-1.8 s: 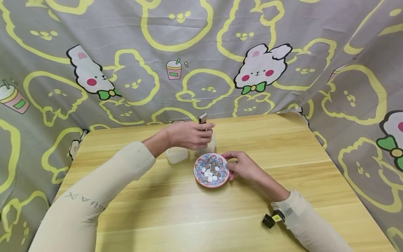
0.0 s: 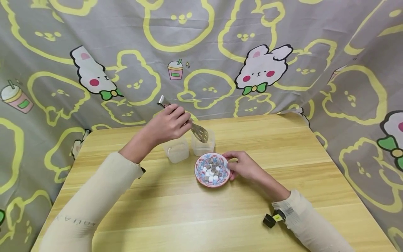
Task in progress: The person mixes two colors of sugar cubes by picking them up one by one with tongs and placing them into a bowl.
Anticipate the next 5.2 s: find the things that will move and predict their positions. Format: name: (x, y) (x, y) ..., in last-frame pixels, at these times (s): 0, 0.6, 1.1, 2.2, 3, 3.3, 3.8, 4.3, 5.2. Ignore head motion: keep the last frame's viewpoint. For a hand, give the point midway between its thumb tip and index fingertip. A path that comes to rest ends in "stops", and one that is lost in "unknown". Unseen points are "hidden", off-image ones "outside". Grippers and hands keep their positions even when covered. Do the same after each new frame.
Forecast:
metal tongs: (183, 120) (179, 139) (180, 150) (173, 158) (143, 164) (133, 163) (131, 162) (135, 161) (138, 162)
brown sugar cube: hidden (207, 157) (207, 167) hidden hidden hidden hidden hidden hidden
left hand: (187, 121) (182, 137) (183, 150) (171, 158) (142, 166) (131, 166) (126, 166) (131, 167) (133, 169)

